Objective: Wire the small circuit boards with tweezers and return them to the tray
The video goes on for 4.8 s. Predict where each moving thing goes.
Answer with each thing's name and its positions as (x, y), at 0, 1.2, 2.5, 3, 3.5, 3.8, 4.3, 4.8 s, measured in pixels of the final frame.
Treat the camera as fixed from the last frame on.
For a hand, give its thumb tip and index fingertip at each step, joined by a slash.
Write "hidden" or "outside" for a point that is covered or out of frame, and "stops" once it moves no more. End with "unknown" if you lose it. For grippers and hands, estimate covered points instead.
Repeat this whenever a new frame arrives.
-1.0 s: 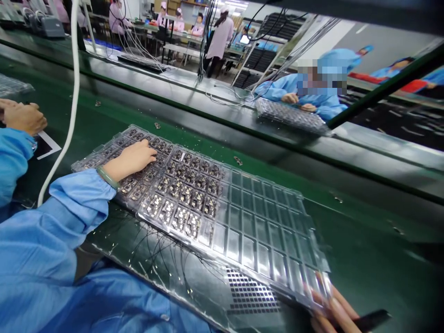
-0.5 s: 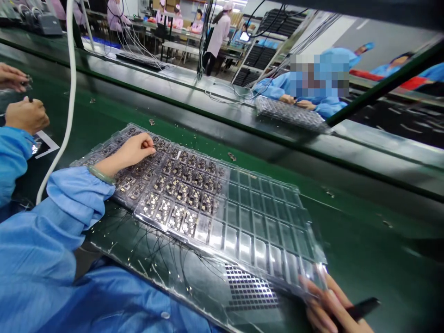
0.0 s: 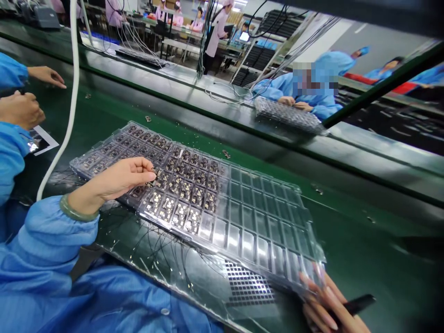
clear plastic compartment tray: (229, 213) (187, 182) stops
black tweezers: (354, 307) (300, 270) (247, 294) (247, 297) (248, 305) (298, 323) (277, 317) (274, 313)
small black circuit board: (157, 174) (150, 196) (206, 260) (206, 263) (207, 272) (213, 293) outside (217, 332)
left hand: (155, 179)/(152, 171) (144, 199)/(143, 194) (195, 251)/(193, 257) (194, 256)/(191, 260) (193, 261)/(195, 268) (197, 277)/(196, 288) (209, 312)/(208, 326) (209, 311)/(205, 324)
right hand: (319, 282)/(310, 266) (263, 246)/(262, 233) (215, 265)/(211, 264) (216, 267)/(211, 267) (218, 274)/(211, 274) (296, 307)/(265, 296) (248, 296)/(250, 299) (246, 295)/(249, 300)

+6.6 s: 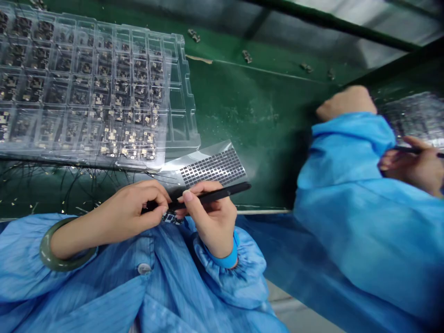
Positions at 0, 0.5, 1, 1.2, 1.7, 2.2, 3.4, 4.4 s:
black tweezers: (212, 196) (215, 207) (228, 207) (234, 207) (222, 193) (217, 194) (215, 200) (212, 209)
small black circuit board: (173, 217) (172, 217) (175, 214) (174, 213) (173, 212) (173, 214) (171, 214) (169, 208)
left hand: (164, 207)/(165, 216) (164, 207)/(165, 215) (164, 204)/(166, 210) (163, 203)/(165, 209) (163, 202)/(165, 209) (162, 204)/(166, 210) (162, 202)/(165, 210) (158, 201)/(162, 207)
right hand: (184, 191)/(189, 191) (181, 200)/(184, 199) unknown

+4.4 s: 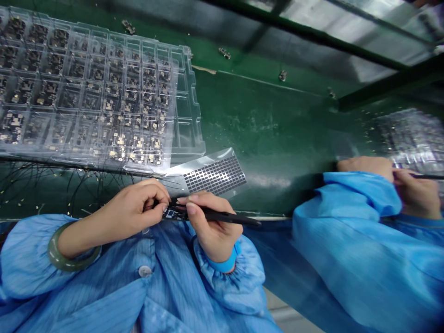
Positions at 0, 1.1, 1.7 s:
black tweezers: (218, 216) (201, 239) (188, 272)
small black circuit board: (175, 213) (172, 218) (163, 217)
left hand: (163, 205)/(167, 212) (157, 212)/(163, 217) (148, 222)/(152, 222)
right hand: (186, 206)/(189, 200) (181, 217)/(175, 222) (177, 231)/(167, 224)

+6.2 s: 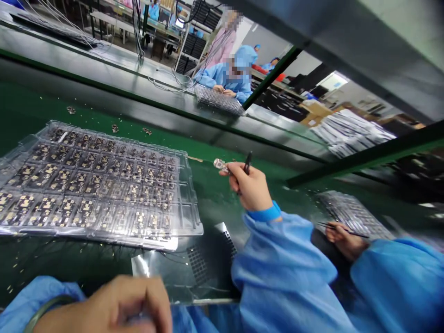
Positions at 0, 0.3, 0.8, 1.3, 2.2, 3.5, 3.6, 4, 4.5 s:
black tweezers: (246, 167) (219, 249) (209, 288) (210, 293) (243, 264) (225, 278) (222, 279) stops
small black circuit board with wire: (221, 166) (181, 247) (173, 277) (176, 277) (187, 307) (183, 305) stops
left hand: (154, 298)/(164, 298) (168, 242)/(169, 236) (165, 262)/(161, 270) (166, 263)/(163, 268) (177, 287)/(173, 296) (178, 290)/(181, 296) (178, 290)/(180, 296) stops
right hand: (227, 163)/(222, 170) (194, 238)/(189, 247) (184, 273)/(177, 280) (187, 275)/(181, 281) (246, 255)/(225, 254) (204, 272)/(206, 279) (204, 273)/(205, 279) (202, 276)/(205, 280) (203, 276)/(205, 279)

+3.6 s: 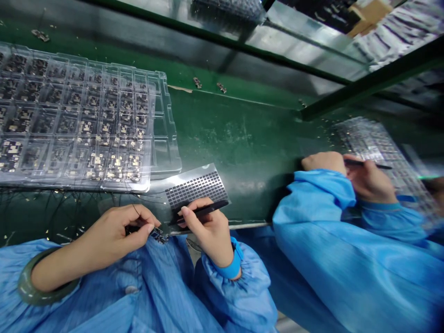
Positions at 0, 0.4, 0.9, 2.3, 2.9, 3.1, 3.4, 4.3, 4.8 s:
black tweezers: (203, 211) (202, 211) (200, 210) (191, 202) (193, 202) (194, 204) (193, 213) (173, 242) (154, 283)
small black circuit board with wire: (159, 235) (159, 236) (157, 235) (152, 227) (153, 227) (152, 227) (151, 228) (146, 232) (137, 237)
left hand: (152, 224)/(157, 228) (152, 223)/(156, 228) (150, 223)/(155, 227) (148, 216)/(146, 220) (149, 217)/(147, 220) (149, 216)/(147, 220) (148, 217)/(146, 221) (137, 230)/(137, 229) (124, 236)/(134, 235)
right hand: (183, 207)/(186, 212) (181, 210)/(185, 213) (181, 210)/(186, 212) (173, 195)/(175, 194) (174, 195)/(176, 195) (173, 196)/(175, 197) (168, 205)/(171, 203) (150, 234)/(151, 239) (142, 246)/(138, 238)

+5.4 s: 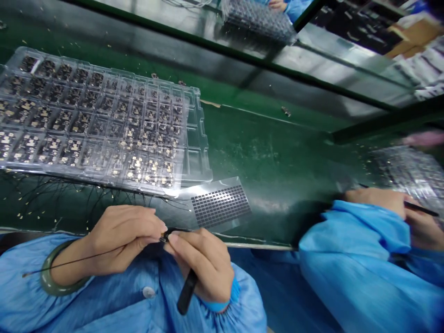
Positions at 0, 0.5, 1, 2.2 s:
clear plastic compartment tray: (117, 125) (117, 125) (117, 125) (136, 138)
black tweezers: (189, 287) (214, 212) hidden (225, 132)
small black circuit board with wire: (166, 237) (164, 204) hidden hidden
left hand: (152, 237)/(163, 242) (130, 241)/(132, 188) (31, 170)/(18, 149) (44, 170)/(16, 147)
right hand: (170, 251)/(165, 240) (177, 203)/(170, 201) (125, 73)/(118, 69) (199, 130)/(203, 143)

